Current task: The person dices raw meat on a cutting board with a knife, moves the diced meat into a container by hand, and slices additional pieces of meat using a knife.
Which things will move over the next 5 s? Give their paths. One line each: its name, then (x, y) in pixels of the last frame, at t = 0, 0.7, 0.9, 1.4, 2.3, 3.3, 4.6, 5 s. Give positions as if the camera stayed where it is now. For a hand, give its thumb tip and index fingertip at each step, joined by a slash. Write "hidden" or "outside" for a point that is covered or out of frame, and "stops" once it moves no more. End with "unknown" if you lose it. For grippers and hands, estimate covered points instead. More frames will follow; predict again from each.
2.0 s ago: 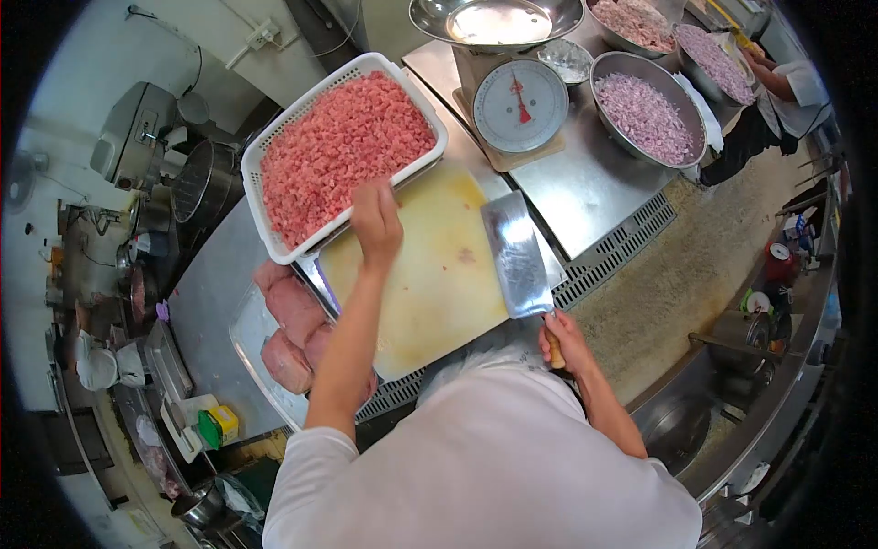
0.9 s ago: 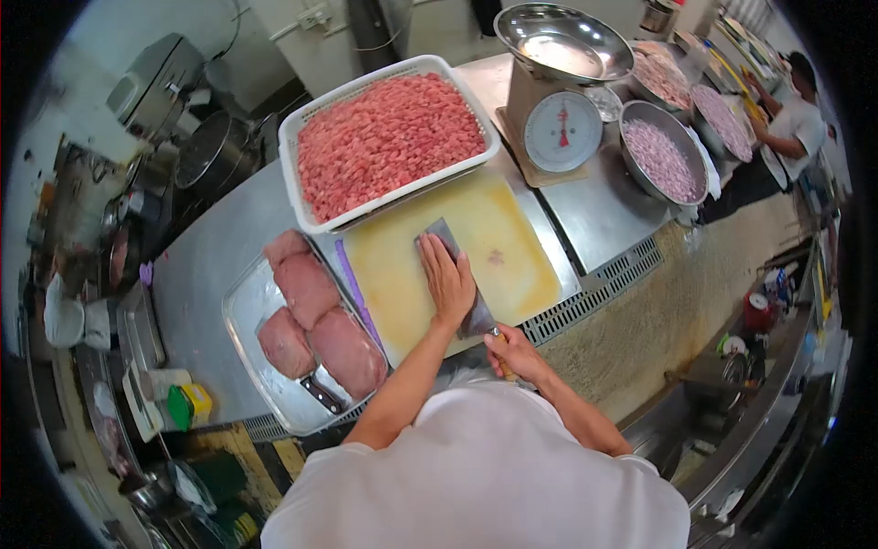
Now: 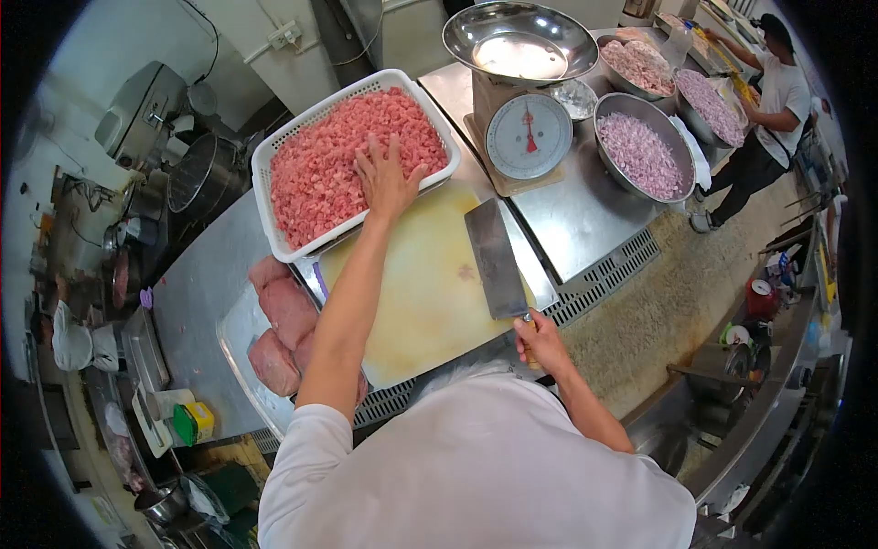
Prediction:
cleaver with wooden handle: (499, 269) (494, 248) (495, 246) (500, 254) (476, 280) (446, 279) (456, 269) (452, 268)
left hand: (419, 164)/(393, 135) (395, 107)/(391, 94) (396, 87)/(382, 91) (358, 133)/(351, 127) (292, 183)/(282, 170) (347, 353)/(340, 348) (289, 360)/(245, 353) (284, 366)/(244, 355)
right hand: (513, 322)/(511, 324) (512, 298)/(509, 303) (511, 300)/(509, 308) (513, 295)/(510, 307) (486, 332)/(498, 328) (479, 327)/(480, 313) (484, 315)/(491, 314) (480, 316)/(491, 318)

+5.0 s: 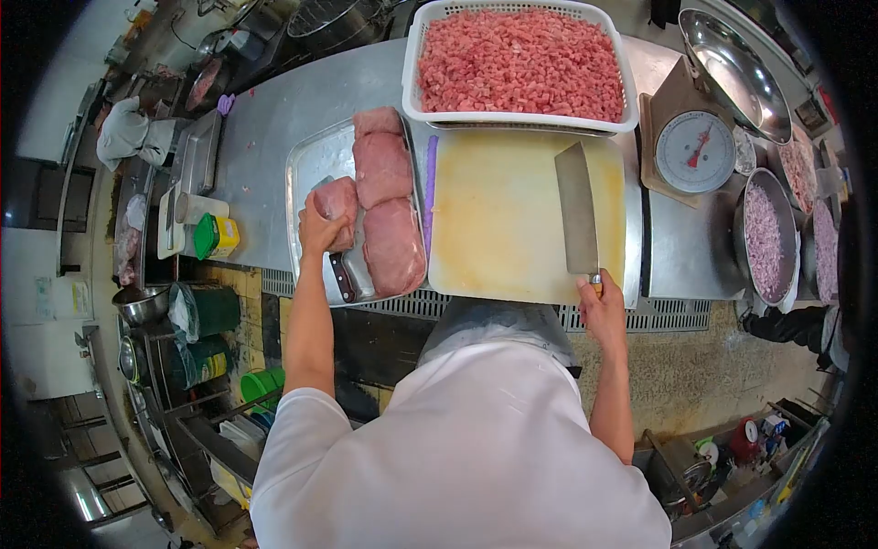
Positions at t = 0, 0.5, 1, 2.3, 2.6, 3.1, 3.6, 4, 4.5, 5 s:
cleaver with wooden handle: (579, 220) (578, 218) (576, 220) (580, 254) (582, 239) (554, 228) (575, 257) (548, 227) (565, 248) (541, 227)
chunk of raw meat: (336, 209) (317, 208) (279, 216) (507, 238) stops
left hand: (346, 220)/(309, 192) (318, 213)/(298, 201) (258, 228)/(269, 200) (590, 162)/(574, 166) (570, 178)/(557, 178) (545, 166)/(537, 159) (565, 189)/(551, 183) (537, 163)/(527, 159) (555, 173)/(540, 169) (532, 163)/(521, 160)
right hand: (579, 279)/(584, 287) (576, 280)/(580, 282) (567, 284)/(574, 281) (594, 305)/(600, 296) (600, 282)/(604, 280) (572, 269)/(578, 262) (592, 304)/(597, 293) (564, 268)/(571, 266) (578, 294)/(585, 291) (560, 274)/(568, 269)

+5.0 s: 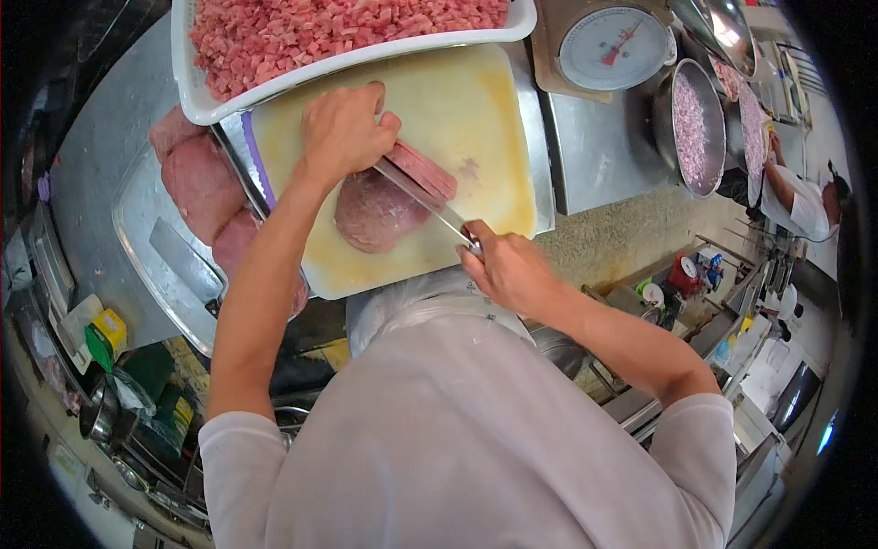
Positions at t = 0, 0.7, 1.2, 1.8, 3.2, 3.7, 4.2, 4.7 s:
cleaver with wooden handle: (423, 196) (455, 236) (417, 200) (425, 222) (399, 206) stops
left hand: (385, 114)/(369, 111) (415, 142)/(391, 141) (380, 119)/(361, 118) (388, 130)/(368, 127) (389, 193)/(396, 177) (423, 179)/(419, 166) (409, 185)/(412, 169) (396, 179)/(402, 164)
right hand: (465, 253)/(472, 239) (496, 296)/(505, 281) (459, 252)/(467, 238) (471, 278)/(477, 261) (445, 251)/(457, 231) (447, 255)/(456, 228) (446, 256)/(458, 223) (443, 264)/(444, 206)

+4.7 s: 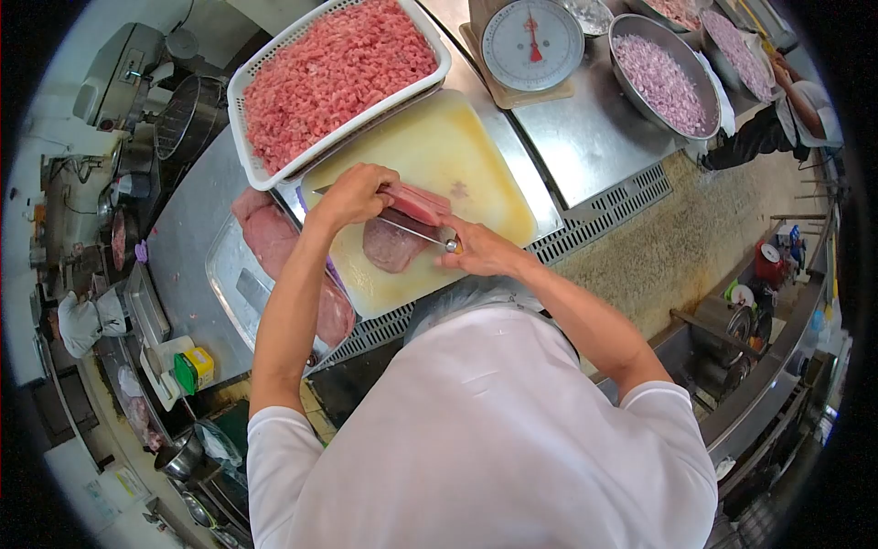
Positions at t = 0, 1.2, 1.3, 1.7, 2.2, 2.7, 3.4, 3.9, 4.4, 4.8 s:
cleaver with wooden handle: (398, 225) (432, 208) (431, 208) (437, 203) (450, 222) (445, 236) (436, 224) (462, 225) (445, 219) (482, 184)
chunk of raw meat: (392, 243) (392, 243) (392, 243) (392, 243) (392, 243) (392, 243) (392, 243) (395, 236) (326, 211) (319, 214)
left hand: (387, 201)/(389, 191) (402, 199)/(403, 188) (409, 197)/(408, 186) (425, 183)/(424, 169) (403, 187)/(390, 188) (411, 187)/(399, 197) (376, 189)/(371, 181) (420, 251)/(384, 212) (344, 218)/(308, 193) (400, 218)/(412, 177)
right hand: (440, 263)/(440, 221) (438, 246)/(440, 234) (437, 246)/(440, 233) (437, 244)/(450, 237) (468, 259)/(482, 259) (464, 271)/(478, 257) (443, 253)/(449, 243) (504, 265)/(516, 263) (503, 277)/(507, 269) (515, 238)/(519, 237)

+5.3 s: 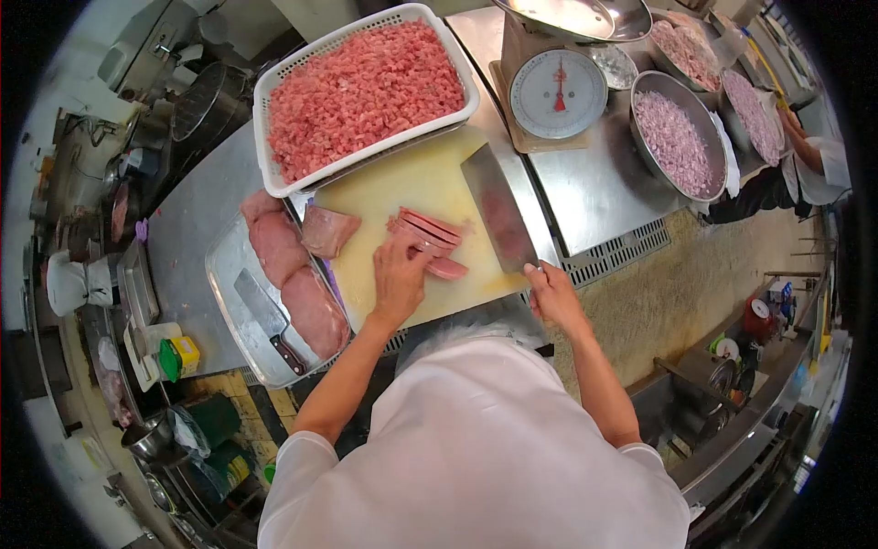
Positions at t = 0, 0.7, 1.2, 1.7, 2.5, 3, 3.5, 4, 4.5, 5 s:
white plastic basket of diced meat: (365, 96) (365, 96) (369, 104) (346, 103) outside outside (573, 4) (575, 2) outside (385, 44)
slice of raw meat: (440, 266) (404, 257) stops
left hand: (420, 268)/(426, 257) (332, 239)/(326, 227) (266, 144)/(263, 149) (229, 139)/(247, 130) outside outside outside outside outside (191, 75)/(210, 60)
right hand: (526, 265)/(526, 279) (516, 185)/(526, 193) (457, 66)/(472, 67) (433, 45)/(454, 57) (737, 9)/(723, 9) (733, 31)/(718, 25) (727, 22)/(707, 11) (729, 18)/(704, 6) (727, 20)/(713, 16) outside

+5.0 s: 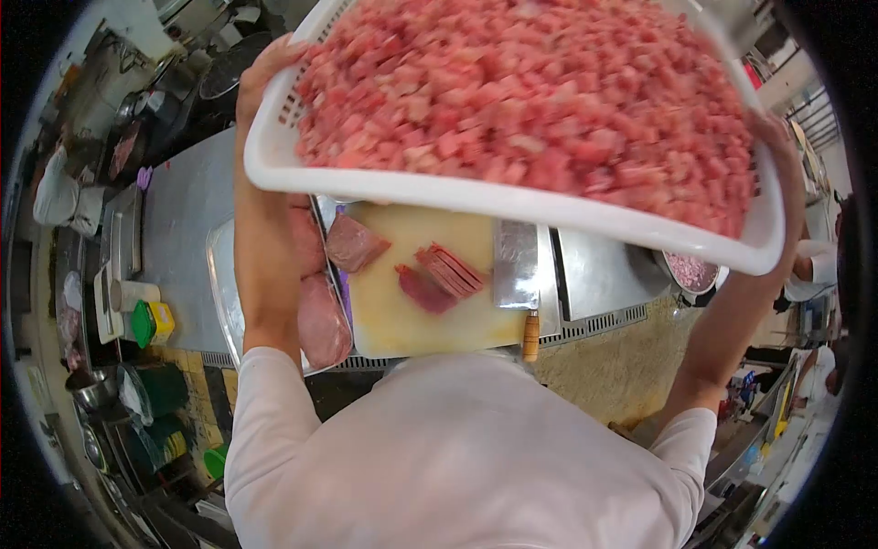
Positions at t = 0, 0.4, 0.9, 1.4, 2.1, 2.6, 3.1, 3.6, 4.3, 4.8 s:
white plastic basket of diced meat: (519, 110) (397, 127) (417, 123) stops
slice of raw meat: (424, 290) (424, 290) (424, 290) (424, 290) (424, 290) (437, 285) (445, 285) (447, 287) (382, 305) (388, 316)
left hand: (296, 42)/(319, 35) (267, 131)/(277, 128) (314, 130)/(316, 128) (291, 148)/(288, 150) (409, 287)/(385, 281) (454, 285)/(422, 270) (457, 288)/(419, 266) (451, 287)/(420, 265) (377, 302)/(354, 281) (415, 284)/(398, 272)
right hand: (756, 123)/(741, 106) (546, 116)/(546, 117) (517, 120)/(528, 132) (534, 200)/(545, 183) (525, 329)/(544, 301) (526, 331)/(541, 303) (525, 332)/(540, 303) (526, 331)/(541, 303) (542, 344)/(544, 326) (543, 349)/(541, 331)

